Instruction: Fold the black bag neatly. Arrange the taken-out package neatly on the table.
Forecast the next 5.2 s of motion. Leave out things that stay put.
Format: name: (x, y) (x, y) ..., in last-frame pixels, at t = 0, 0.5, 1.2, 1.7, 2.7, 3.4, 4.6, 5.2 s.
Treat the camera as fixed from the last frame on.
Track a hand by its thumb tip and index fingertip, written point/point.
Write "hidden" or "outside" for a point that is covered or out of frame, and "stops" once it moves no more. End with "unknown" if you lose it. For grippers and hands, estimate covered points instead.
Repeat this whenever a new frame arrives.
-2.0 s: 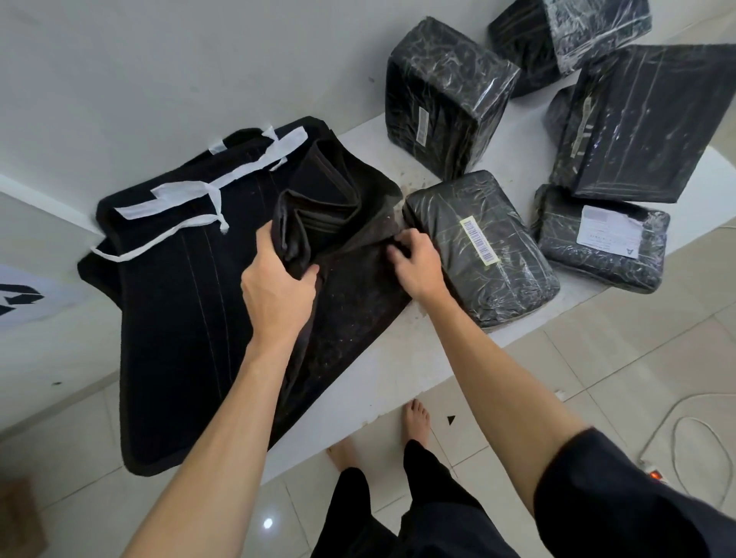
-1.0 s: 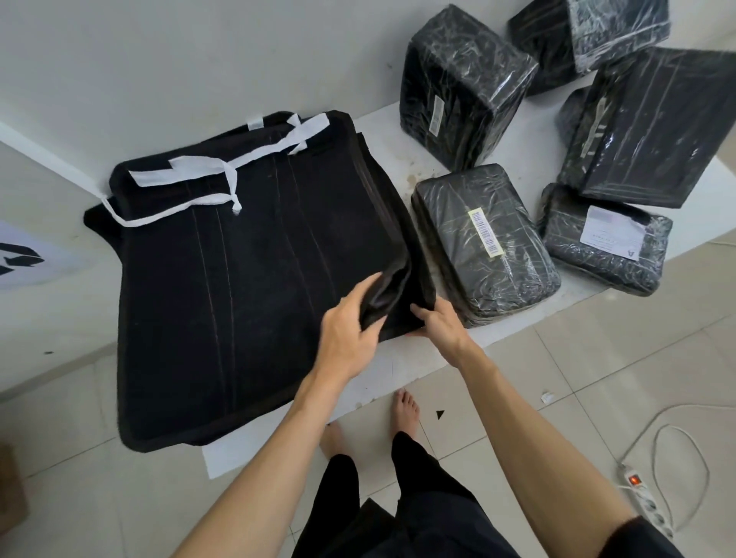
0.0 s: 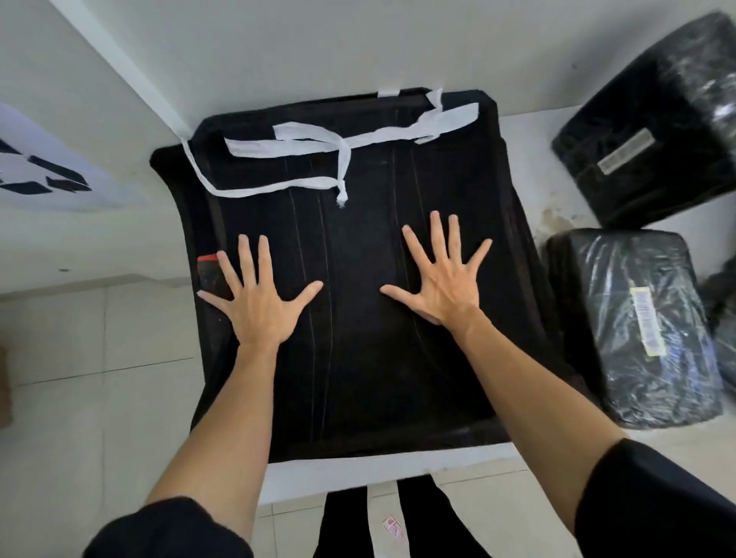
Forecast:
black fabric bag with white straps: (351, 282) (356, 276) (347, 275) (336, 263) stops
flat rounded black package with barcode: (638, 328) (638, 328) (638, 328) (638, 328) (643, 332) (656, 242) (615, 152) (624, 151)
medium black wrapped box: (655, 129) (655, 129) (655, 129) (655, 129) outside (699, 125) (731, 116) outside
left hand: (319, 283)/(263, 244) (308, 261)/(257, 234) (403, 360)/(381, 324) outside/(727, 245) (698, 275)/(616, 237) (680, 183)/(615, 162) (667, 157)/(618, 125) (704, 172)/(638, 135)
right hand: (386, 285)/(414, 229) (385, 273)/(418, 230) (453, 377)/(453, 344) outside outside outside (686, 138)/(711, 114) outside

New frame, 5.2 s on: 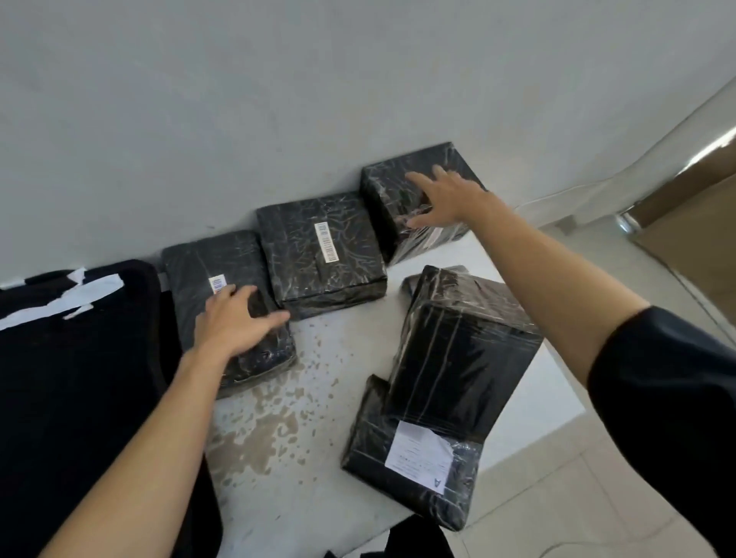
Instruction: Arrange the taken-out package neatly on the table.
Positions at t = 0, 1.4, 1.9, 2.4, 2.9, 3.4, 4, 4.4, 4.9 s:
large black wrapped box: (462, 351) (462, 351) (466, 350) (439, 290) (380, 317) (455, 308) (399, 312) (357, 328) (360, 331)
small gray package with barcode label: (416, 283) (416, 283) (416, 283) (436, 295) (505, 310) (561, 290) (472, 290) (452, 285) (435, 281)
left hand: (289, 312)/(253, 283) (445, 196)/(384, 181) (551, 323)/(455, 268) (446, 276)/(403, 289) (343, 308)/(337, 300) (433, 305)/(401, 307) (381, 333)/(357, 329) (327, 343)/(306, 344) (339, 412)/(319, 416)
right hand: (404, 221)/(414, 176) (468, 180)/(460, 169) (474, 186)/(478, 190) (444, 334)/(452, 278) (545, 320)/(523, 327) (615, 298)/(563, 302) (506, 297)/(479, 312) (464, 297)/(481, 288) (460, 350)/(462, 355)

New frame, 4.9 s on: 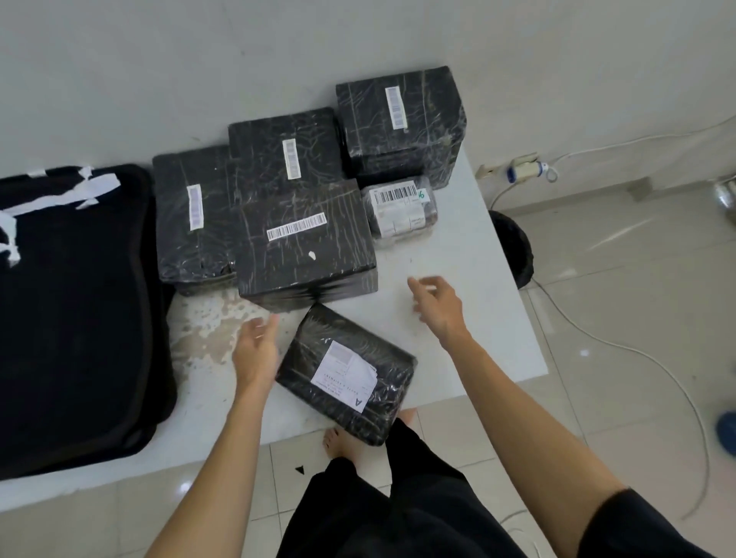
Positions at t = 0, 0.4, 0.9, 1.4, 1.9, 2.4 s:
flat black package with white shipping label: (346, 374) (331, 389) (206, 413) (224, 374) (206, 373) (208, 384)
left hand: (278, 318)/(268, 321) (304, 349)/(295, 338) (175, 402)/(184, 361) (163, 360)/(171, 331) (186, 392)/(193, 356) (189, 401)/(164, 375)
right hand: (412, 283)/(421, 291) (361, 392)/(387, 380) (240, 453)/(251, 400) (246, 405)/(271, 355) (237, 392)/(268, 345) (221, 442)/(227, 368)

